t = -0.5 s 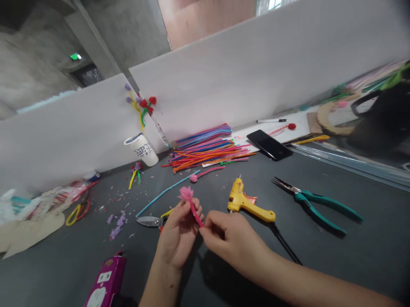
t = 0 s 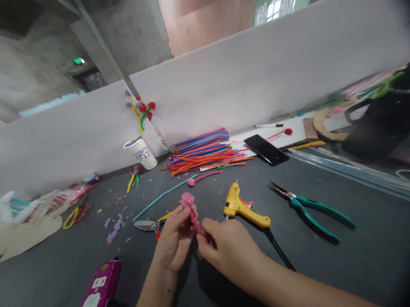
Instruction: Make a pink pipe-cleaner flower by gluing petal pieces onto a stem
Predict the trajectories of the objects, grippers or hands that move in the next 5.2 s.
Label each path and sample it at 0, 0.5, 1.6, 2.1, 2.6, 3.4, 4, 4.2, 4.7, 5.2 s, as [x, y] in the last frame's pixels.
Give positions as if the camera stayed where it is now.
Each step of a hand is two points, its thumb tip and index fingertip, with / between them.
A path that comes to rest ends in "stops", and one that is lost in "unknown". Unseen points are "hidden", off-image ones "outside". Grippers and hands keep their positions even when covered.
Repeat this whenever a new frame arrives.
pink pipe-cleaner flower with stem: [193, 217] [188, 218] hidden [184, 211] [188, 209] [179, 221] [180, 218] [175, 217] [182, 220] [191, 224]
yellow hot glue gun: [240, 207] [240, 207] [240, 207] [240, 207] [240, 207] [234, 206] [227, 206] stops
right hand: [202, 235]/[204, 244] [200, 234]/[200, 241] [211, 194]/[211, 190] [206, 207]/[207, 200] [215, 251]/[214, 237] [206, 237]/[204, 235] [183, 226]/[183, 246] [191, 246]/[191, 254] [203, 263]/[210, 271] [195, 221]/[196, 220]

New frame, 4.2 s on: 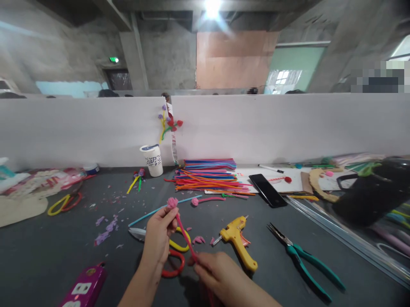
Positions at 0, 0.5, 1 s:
pink pipe-cleaner flower with stem: [184, 233] [187, 238] [197, 244]
left hand: [181, 208]/[176, 212] [175, 206]/[177, 205] [191, 212]/[193, 216]
right hand: [194, 269]/[191, 278] [204, 290]/[210, 301] [199, 243]/[198, 242]

